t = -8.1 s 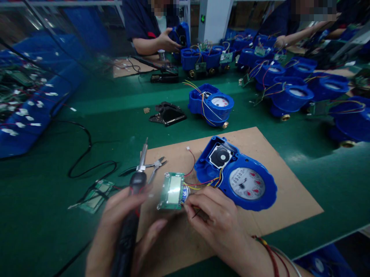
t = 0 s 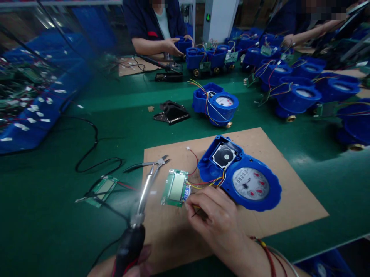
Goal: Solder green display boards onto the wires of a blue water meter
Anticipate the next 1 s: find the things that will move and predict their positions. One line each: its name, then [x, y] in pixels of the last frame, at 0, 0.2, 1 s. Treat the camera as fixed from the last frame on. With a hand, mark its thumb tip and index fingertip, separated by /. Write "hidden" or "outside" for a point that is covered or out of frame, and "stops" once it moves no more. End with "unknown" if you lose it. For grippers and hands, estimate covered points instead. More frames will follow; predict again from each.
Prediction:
black and red soldering iron: hidden [147, 218] [168, 206]

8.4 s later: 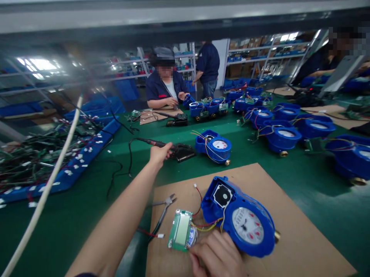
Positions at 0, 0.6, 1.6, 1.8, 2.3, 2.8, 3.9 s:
green display circuit board: [181, 230] [181, 229] [182, 231] [182, 231] [182, 231] [182, 232] [181, 239]
left hand: [171, 142]/[170, 147] [181, 220]/[180, 220] [178, 220]/[177, 217] [178, 220]/[177, 219] [179, 219]/[178, 218] [180, 218]/[178, 219] [183, 227]/[179, 227]
right hand: [200, 244]/[194, 252] [200, 252]/[196, 247] [198, 252]/[195, 255] [197, 252]/[195, 256] [199, 254]/[196, 258] [198, 254]/[196, 256] [192, 255]/[191, 255]

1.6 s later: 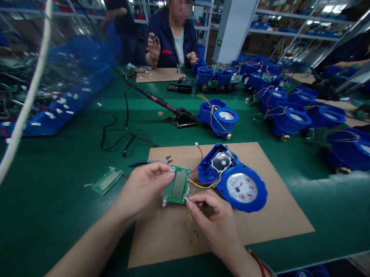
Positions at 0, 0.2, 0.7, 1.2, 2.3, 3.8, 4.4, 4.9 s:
left hand: [175, 175]/[174, 174] [175, 175]/[173, 175] [176, 174]/[175, 175] [177, 174]/[174, 175] [180, 181]/[175, 181] [175, 177]/[174, 177] stops
right hand: [191, 203]/[188, 205] [190, 203]/[188, 206] [192, 205]/[189, 207] [191, 205]/[189, 206] [185, 205]/[184, 205] [192, 205]/[190, 196] [193, 205]/[190, 198] [199, 200]/[197, 189]

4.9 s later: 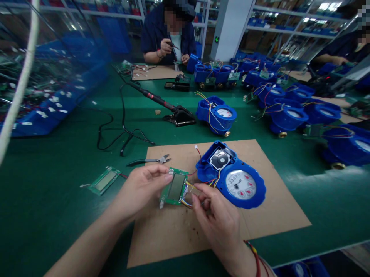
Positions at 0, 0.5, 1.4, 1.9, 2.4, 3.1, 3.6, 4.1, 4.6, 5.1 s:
black and red soldering iron: [157, 100] [157, 100] [157, 100] [157, 100] [157, 100] [157, 100] [155, 98] [143, 153] [164, 168] [163, 166]
green display circuit board: [175, 187] [177, 190] [195, 186] [194, 186] [197, 187] [248, 190] [265, 209] [255, 209] [255, 212] [255, 212]
left hand: [173, 176]/[172, 176] [176, 178]/[173, 178] [180, 180]/[177, 195] [180, 180]/[177, 199] [181, 182]/[179, 196] [192, 107]/[191, 115] [174, 99]/[166, 104] [158, 150]/[158, 159] [190, 174]/[178, 174] [192, 173]/[180, 172]
right hand: [198, 198]/[196, 186] [202, 197]/[197, 193] [239, 202]/[251, 181] [246, 196]/[249, 184] [241, 195]/[238, 185] [261, 185]/[256, 194] [282, 209]/[274, 215] [272, 212]/[266, 216] [271, 214]/[264, 216] [272, 215]/[266, 219]

